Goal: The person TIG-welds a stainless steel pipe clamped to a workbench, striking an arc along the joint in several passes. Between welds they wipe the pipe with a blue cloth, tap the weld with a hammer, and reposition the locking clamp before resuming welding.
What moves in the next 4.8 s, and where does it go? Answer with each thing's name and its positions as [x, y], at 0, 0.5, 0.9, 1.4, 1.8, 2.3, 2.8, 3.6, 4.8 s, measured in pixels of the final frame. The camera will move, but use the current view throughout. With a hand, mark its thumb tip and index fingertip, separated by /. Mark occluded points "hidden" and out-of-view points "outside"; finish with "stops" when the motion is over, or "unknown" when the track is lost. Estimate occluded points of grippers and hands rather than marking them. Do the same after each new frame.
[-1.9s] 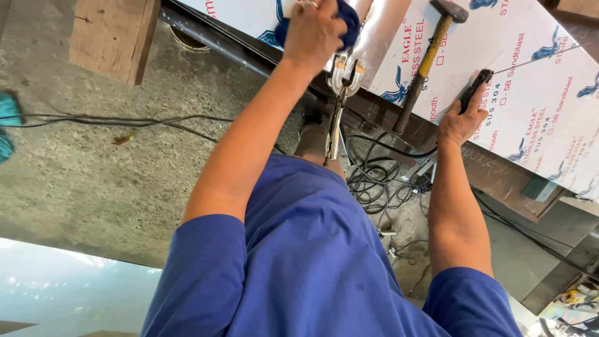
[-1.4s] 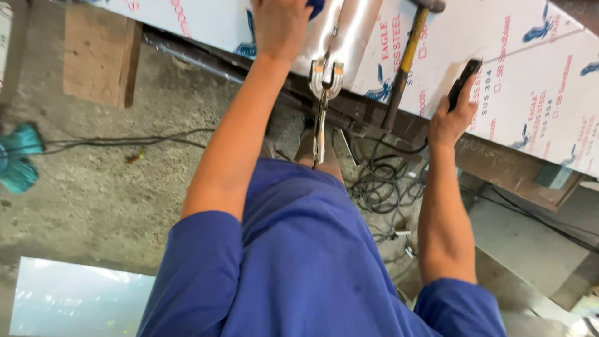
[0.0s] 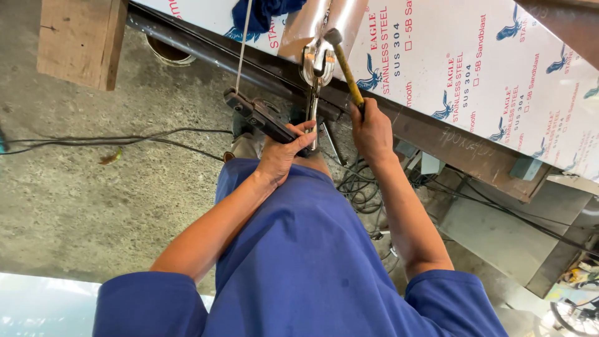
dark blue cloth: [262, 13] [262, 13] [262, 13] [262, 13] [262, 13] [300, 1] outside outside outside
small hammer with worn yellow handle: [349, 77] [345, 77] [372, 66] [405, 61] stops
black welding electrode holder with rod: [264, 120] [264, 121] [263, 123] [318, 105] [389, 115] [405, 123] [404, 126] [429, 116] [500, 9]
left hand: [312, 138]/[307, 140] [310, 137]/[306, 141] [309, 136]/[307, 140] [353, 122]/[349, 136] [303, 37]/[309, 23] [294, 17]/[303, 9] [288, 2]/[289, 0] outside outside
right hand: [352, 105]/[361, 103] [349, 104]/[360, 107] [363, 95]/[371, 100] [352, 135]/[355, 108] [390, 148]/[387, 139] [406, 154]/[401, 147] [390, 154]/[402, 144] [425, 144]/[438, 123] [498, 51]/[520, 11]

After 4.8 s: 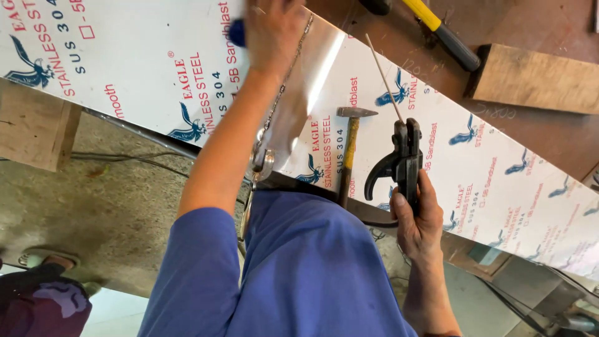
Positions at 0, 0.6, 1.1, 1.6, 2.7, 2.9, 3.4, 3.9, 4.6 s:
dark blue cloth: [240, 33] [256, 20] [271, 6] outside outside stops
black welding electrode holder with rod: [405, 161] [363, 134] [352, 124] [350, 124] [339, 117] stops
left hand: [301, 13]/[300, 4] [282, 42]/[279, 22] [283, 48]/[278, 25] [287, 31]/[286, 13] [314, 128]/[328, 119] stops
right hand: [399, 198]/[420, 169] [365, 168]/[372, 146] [353, 150]/[365, 120] [352, 148]/[366, 119] [341, 141]/[356, 109] stops

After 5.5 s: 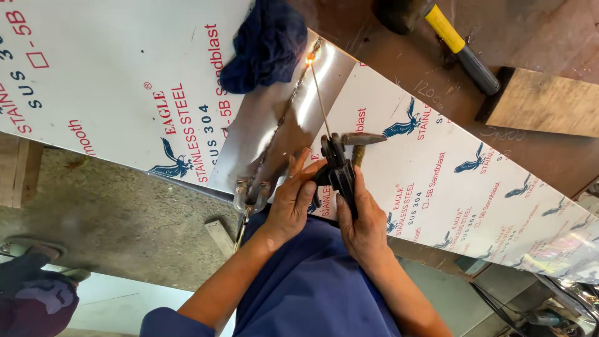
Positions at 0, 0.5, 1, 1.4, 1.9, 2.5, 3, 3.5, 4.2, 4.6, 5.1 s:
dark blue cloth: [266, 49] [266, 49] [266, 49] [266, 49] [266, 49] [266, 49] [292, 58] [300, 70] [294, 77] [294, 75] [294, 94]
black welding electrode holder with rod: [338, 170] [337, 171] [337, 171] [336, 171] [336, 170] [340, 171] [375, 186] [389, 218] [400, 237] [398, 237] [404, 239]
left hand: [313, 185]/[325, 170] [312, 182]/[323, 164] [312, 185]/[324, 168] [313, 183]/[322, 168] [312, 184]/[324, 171] [315, 184]/[326, 168] [303, 75]/[307, 54] [308, 74]/[314, 57] [303, 86]/[303, 66] [303, 83]/[301, 64] [303, 104]/[303, 87]
right hand: [340, 197]/[359, 166] [340, 196]/[358, 165] [341, 196]/[358, 165] [340, 196]/[357, 165] [340, 196]/[357, 165] [341, 199]/[358, 168] [369, 212]/[393, 184] [380, 242]/[405, 217] [388, 258]/[412, 239] [388, 258]/[410, 238] [392, 260]/[414, 240]

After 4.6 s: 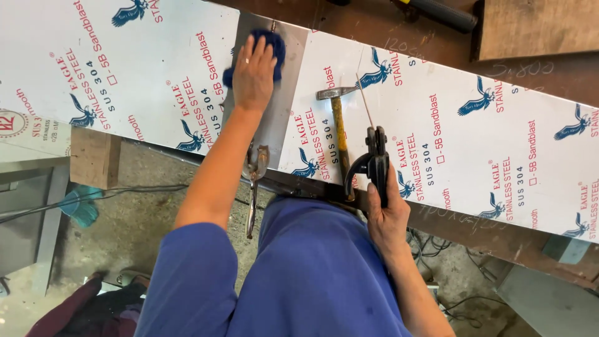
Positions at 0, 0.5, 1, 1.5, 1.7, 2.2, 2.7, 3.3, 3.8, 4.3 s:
dark blue cloth: [262, 52] [265, 67] [259, 59] [258, 49] [261, 49] [251, 39] [266, 61] [260, 49] [236, 61] [230, 78]
small hammer with worn yellow handle: [341, 134] [341, 134] [341, 134] [341, 134] [341, 134] [341, 134] [341, 134] [341, 134] [341, 134] [331, 106]
black welding electrode holder with rod: [376, 163] [379, 161] [374, 156] [373, 159] [369, 160] [369, 160] [366, 161] [356, 160] [382, 158] [373, 157]
left hand: [274, 60]/[269, 46] [277, 75]/[273, 62] [270, 68]/[273, 51] [272, 55]/[270, 36] [275, 57]/[272, 39] [264, 43]/[260, 32] [282, 70]/[281, 55] [274, 55]/[271, 39] [249, 67]/[246, 57] [328, 121]/[322, 120]
right hand: [371, 187]/[389, 162] [373, 186]/[391, 161] [367, 181]/[385, 156] [365, 183]/[384, 158] [364, 184]/[381, 160] [363, 186]/[381, 160] [361, 186]/[379, 160] [351, 185]/[368, 158] [372, 185]/[392, 159] [364, 183]/[381, 159]

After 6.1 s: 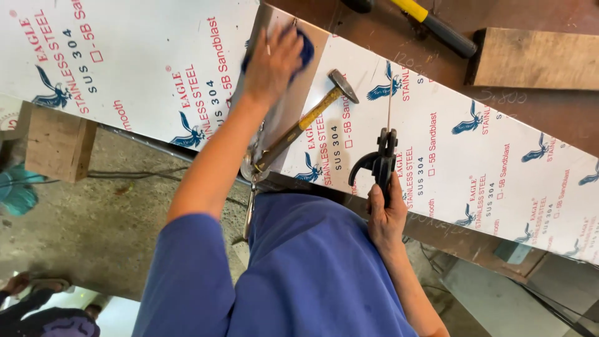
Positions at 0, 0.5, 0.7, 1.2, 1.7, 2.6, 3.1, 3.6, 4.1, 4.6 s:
dark blue cloth: [285, 49] [275, 44] [257, 45] [276, 62] [258, 63] stops
black welding electrode holder with rod: [384, 164] [381, 162] [353, 174] [327, 179] [327, 166] [317, 167] [311, 166] [309, 164] stops
left hand: [297, 55]/[297, 32] [281, 54]/[284, 42] [265, 54]/[265, 39] [274, 75]/[278, 55] [276, 142]/[273, 135] [287, 144]/[282, 135] [300, 171]/[302, 168] [296, 169]/[299, 166] stops
right hand: [376, 186]/[390, 165] [375, 187]/[387, 167] [355, 194]/[367, 169] [330, 199]/[337, 172] [330, 188]/[342, 156] [323, 184]/[331, 154] [319, 182]/[324, 152] stops

